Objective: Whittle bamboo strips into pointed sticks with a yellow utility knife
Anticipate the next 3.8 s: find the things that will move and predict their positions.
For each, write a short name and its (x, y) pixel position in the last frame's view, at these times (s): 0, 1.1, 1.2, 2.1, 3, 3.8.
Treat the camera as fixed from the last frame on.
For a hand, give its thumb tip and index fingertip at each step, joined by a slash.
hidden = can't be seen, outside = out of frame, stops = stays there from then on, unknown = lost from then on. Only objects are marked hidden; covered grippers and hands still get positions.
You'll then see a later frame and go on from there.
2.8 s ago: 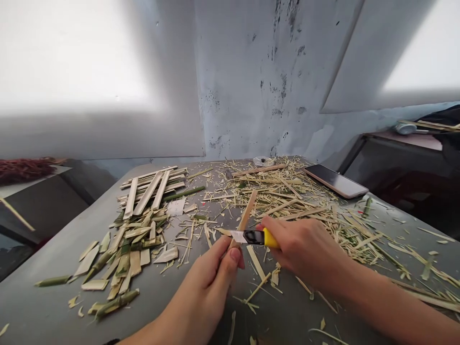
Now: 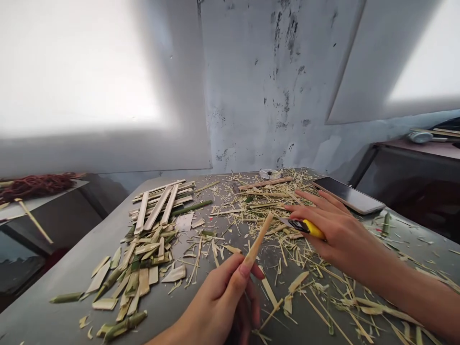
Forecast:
yellow and black utility knife: (308, 227) (286, 263) (287, 260) (294, 229) (288, 242) (309, 220)
bamboo strip with a tapered tip: (255, 249) (256, 246) (257, 246) (252, 238) (254, 246) (268, 260)
left hand: (250, 258)/(262, 280) (250, 258)/(259, 295) (249, 259)/(256, 297) (252, 252)/(246, 278) (251, 261)/(250, 293) (267, 282)/(278, 303)
right hand: (304, 225)/(290, 219) (280, 275)/(284, 264) (280, 271)/(289, 266) (290, 230)/(309, 230) (277, 252)/(293, 250) (291, 228)/(290, 228)

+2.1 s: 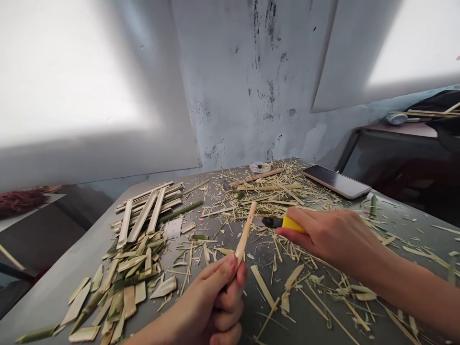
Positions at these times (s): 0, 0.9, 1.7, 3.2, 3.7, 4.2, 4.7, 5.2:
yellow and black utility knife: (287, 224) (281, 239) (300, 215) (288, 235) (286, 242) (282, 243) (280, 254) (279, 249)
bamboo strip with a tapered tip: (243, 241) (246, 250) (261, 264) (224, 262) (183, 211) (202, 221) (236, 248) (237, 245)
left hand: (242, 259)/(238, 288) (242, 269)/(244, 302) (260, 291)/(275, 308) (225, 244)/(233, 244) (186, 214)/(192, 229) (208, 232)/(215, 243) (236, 262)/(253, 280) (238, 259)/(245, 284)
right hand: (282, 226)/(301, 224) (271, 252)/(286, 246) (283, 225)/(282, 224) (281, 251)/(273, 230) (279, 258)/(270, 236) (278, 258)/(261, 229) (276, 268)/(278, 250) (275, 260)/(285, 248)

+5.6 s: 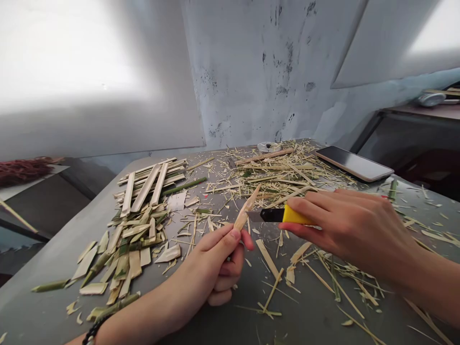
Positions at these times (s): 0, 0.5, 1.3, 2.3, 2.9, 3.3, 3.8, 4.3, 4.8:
yellow and black utility knife: (288, 216) (294, 225) (296, 208) (283, 213) (285, 224) (267, 171) (320, 310) (276, 257) (360, 334)
bamboo strip with a tapered tip: (242, 217) (243, 219) (248, 223) (249, 215) (251, 237) (252, 305) outside outside outside
left hand: (242, 228)/(249, 249) (243, 231)/(255, 249) (246, 232)/(250, 257) (248, 228)/(248, 254) (254, 256)/(272, 294) outside unknown
right hand: (286, 225)/(299, 214) (292, 234)/(298, 222) (298, 213)/(320, 208) (273, 222)/(294, 212) (272, 245)/(295, 223) (266, 183)/(293, 179) outside/(328, 290) (284, 249)/(309, 215) outside/(378, 324)

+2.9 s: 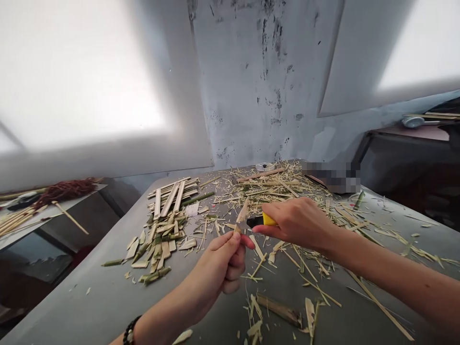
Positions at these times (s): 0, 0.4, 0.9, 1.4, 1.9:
yellow and black utility knife: (265, 219) (256, 186) (269, 250) (256, 236) (283, 256)
bamboo strip with a tapered tip: (240, 221) (235, 243) (231, 265) (230, 261) (238, 280)
left hand: (241, 232)/(250, 251) (249, 263)/(239, 296) (240, 285)/(255, 305) (253, 290)/(256, 316) (244, 306)/(263, 333)
right hand: (255, 230)/(274, 220) (254, 193)/(275, 191) (256, 269)/(280, 248) (254, 224)/(280, 213) (267, 277)/(299, 260)

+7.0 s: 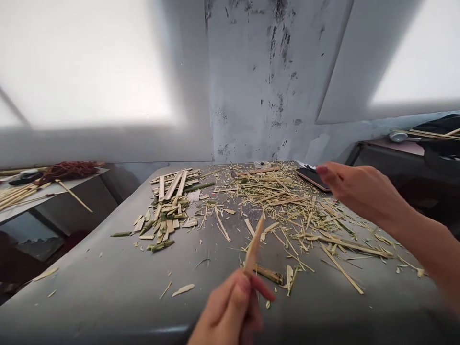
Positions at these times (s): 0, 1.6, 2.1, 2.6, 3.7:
yellow and black utility knife: (320, 172) (304, 109) (257, 158) (295, 125) (291, 124)
bamboo strip with a tapered tip: (252, 252) hidden (234, 150) (245, 174) (242, 173)
right hand: (316, 172)/(330, 188) (295, 109)/(305, 131) (248, 166)/(267, 163) (281, 131)/(298, 141) (291, 119)/(297, 143)

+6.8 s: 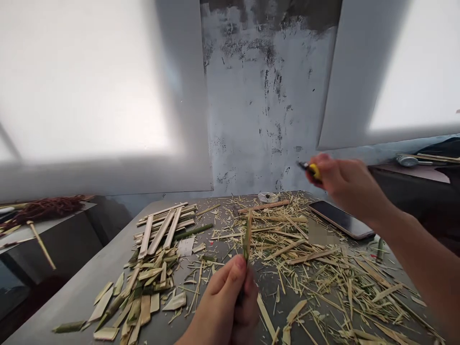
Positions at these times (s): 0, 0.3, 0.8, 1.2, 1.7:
yellow and black utility knife: (263, 227) (261, 229) (305, 176) (291, 187) (289, 281)
bamboo strip with a tapered tip: (247, 244) (235, 235) (240, 243) (245, 251) (251, 275)
left hand: (246, 258)/(247, 291) (235, 245)/(236, 281) unknown

